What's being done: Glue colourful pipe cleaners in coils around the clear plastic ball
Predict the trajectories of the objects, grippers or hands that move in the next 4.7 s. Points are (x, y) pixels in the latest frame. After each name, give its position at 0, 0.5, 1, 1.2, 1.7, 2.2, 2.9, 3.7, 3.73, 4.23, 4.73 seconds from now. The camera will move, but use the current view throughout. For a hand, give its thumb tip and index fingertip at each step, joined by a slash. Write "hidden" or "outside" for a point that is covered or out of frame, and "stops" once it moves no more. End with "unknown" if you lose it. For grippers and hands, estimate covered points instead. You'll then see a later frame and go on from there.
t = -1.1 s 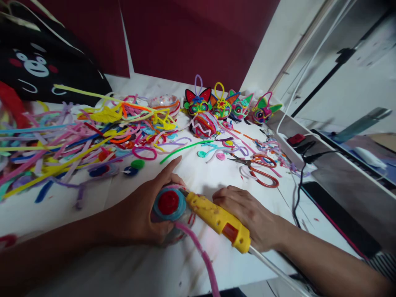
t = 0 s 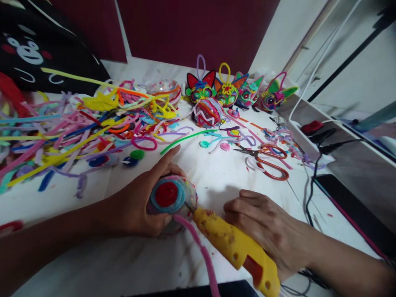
yellow hot glue gun: (234, 246) (234, 251) (236, 245) (235, 236) (225, 217) (218, 212) (234, 203) (237, 209) stops
pink pipe cleaner: (204, 249) (199, 252) (202, 249) (203, 249) (201, 251) (203, 247) (201, 251) outside outside (235, 198) (217, 177)
right hand: (236, 261)/(230, 240) (235, 272)/(233, 248) (237, 264)/(227, 237) (240, 250)/(229, 232) (228, 228)/(221, 216) (220, 223)/(215, 214) (235, 211)/(228, 201) (190, 262)/(188, 242) (190, 255)/(190, 240) (192, 198)/(195, 199) (193, 187)/(188, 187)

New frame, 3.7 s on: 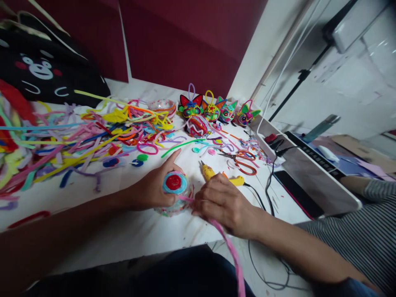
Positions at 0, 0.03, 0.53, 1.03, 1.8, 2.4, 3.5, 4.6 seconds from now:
pink pipe cleaner: (225, 236) (225, 230) (220, 181) (207, 172) (186, 158) (185, 158) (196, 171) (190, 164)
left hand: (175, 197)/(179, 150) (175, 197)/(179, 150) (175, 198)/(181, 150) (173, 196)/(181, 150) (189, 197)/(188, 154) (184, 202)/(160, 166) (175, 198)/(177, 180) (172, 196)/(176, 178)
right hand: (195, 215)/(191, 210) (195, 211)/(193, 209) (192, 183)/(194, 186) (190, 180)/(187, 179) (189, 177)/(176, 174) (188, 177)/(173, 177) (183, 187)/(181, 181) (182, 184)/(181, 177)

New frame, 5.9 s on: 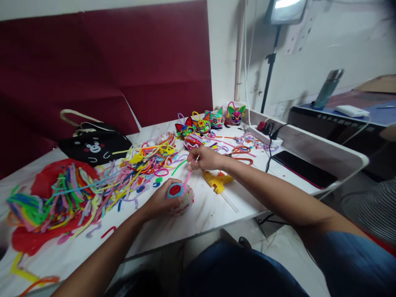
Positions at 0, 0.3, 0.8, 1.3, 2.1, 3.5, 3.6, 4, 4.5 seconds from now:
clear plastic ball with red and blue coils: (179, 196) (177, 197) (177, 193) (179, 187) (181, 180) (183, 180) stops
yellow hot glue gun: (215, 181) (215, 181) (214, 182) (214, 180) (213, 182) (205, 194) stops
pink pipe cleaner: (188, 175) (190, 175) (191, 171) (189, 164) (182, 162) (172, 183) stops
left hand: (184, 197)/(181, 186) (181, 209)/(172, 179) (182, 207)/(169, 176) (177, 183)/(172, 169) (186, 186)/(178, 168) (187, 193)/(175, 163) stops
right hand: (189, 170)/(190, 163) (210, 166)/(210, 165) (229, 179)/(220, 179) (227, 177)/(217, 175) (220, 183)/(217, 179) (212, 191)/(204, 188) (212, 190)/(204, 188) (213, 190)/(205, 190) (213, 192)/(206, 192)

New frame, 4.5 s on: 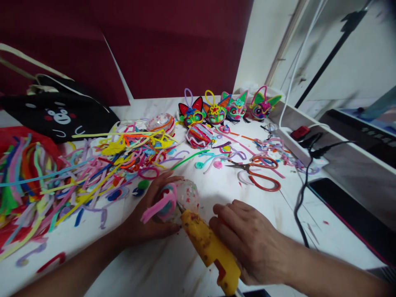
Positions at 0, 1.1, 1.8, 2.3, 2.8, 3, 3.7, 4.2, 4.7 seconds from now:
clear plastic ball with red and blue coils: (178, 201) (177, 204) (179, 203) (178, 206) (178, 206) (178, 206) (178, 207) (178, 211) (178, 211)
yellow hot glue gun: (210, 246) (215, 237) (214, 250) (218, 238) (217, 246) (216, 252) (218, 245) (220, 239) (220, 244)
pink pipe cleaner: (158, 205) (157, 212) (159, 210) (160, 229) (155, 227) (155, 219) (152, 227) (155, 248) (150, 253)
left hand: (178, 229)/(171, 171) (178, 231)/(172, 173) (179, 229)/(172, 172) (178, 236)/(172, 173) (177, 235)/(171, 173) (176, 233)/(170, 171) (177, 235)/(172, 172) (176, 240)/(171, 174) (175, 242)/(172, 174)
right hand: (223, 243)/(211, 236) (224, 237)/(215, 226) (221, 248)/(213, 238) (222, 242)/(218, 231) (222, 245)/(217, 238) (222, 248)/(216, 241) (225, 244)/(217, 235) (222, 246)/(218, 233) (222, 255)/(217, 236)

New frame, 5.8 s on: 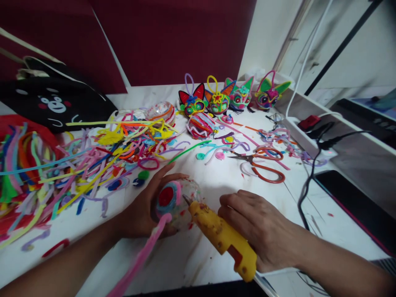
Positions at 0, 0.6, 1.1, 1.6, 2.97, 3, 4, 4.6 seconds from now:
yellow hot glue gun: (223, 236) (219, 249) (219, 249) (219, 251) (219, 250) (219, 250) (216, 251) (222, 235)
pink pipe cleaner: (144, 256) (132, 254) (134, 254) (135, 255) (136, 250) (136, 250) (134, 252) (130, 252)
left hand: (174, 234)/(171, 165) (178, 228)/(172, 162) (178, 226)/(172, 163) (178, 228)/(173, 163) (178, 226)/(173, 162) (178, 226)/(173, 162) (180, 225)/(174, 162) (175, 227)/(172, 163)
right hand: (227, 243)/(221, 228) (224, 253)/(219, 238) (224, 252)/(219, 240) (225, 250)/(218, 239) (223, 246)/(217, 235) (222, 246)/(217, 235) (220, 247)/(216, 237) (227, 232)/(220, 225)

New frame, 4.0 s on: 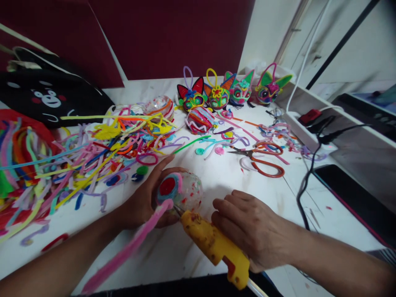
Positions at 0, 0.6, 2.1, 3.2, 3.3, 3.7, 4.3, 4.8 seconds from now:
clear plastic ball with red and blue coils: (179, 194) (176, 195) (172, 197) (174, 202) (173, 201) (175, 202) (171, 202) (166, 201)
yellow hot glue gun: (215, 244) (221, 228) (224, 211) stops
pink pipe cleaner: (132, 246) (129, 245) (196, 194) (196, 188) (196, 188) (190, 184) (187, 179) (186, 187)
left hand: (178, 219)/(172, 157) (174, 221)/(170, 158) (174, 212)/(173, 163) (176, 214)/(176, 170) (175, 208)/(176, 170) (175, 209)/(175, 169) (182, 213)/(171, 190) (171, 215)/(174, 181)
right hand: (219, 240)/(214, 230) (226, 225)/(219, 218) (186, 191)/(185, 194) (184, 190)/(186, 191) (185, 189)/(186, 191) (179, 190)/(187, 189) (186, 184)/(183, 185) (181, 196)/(183, 193)

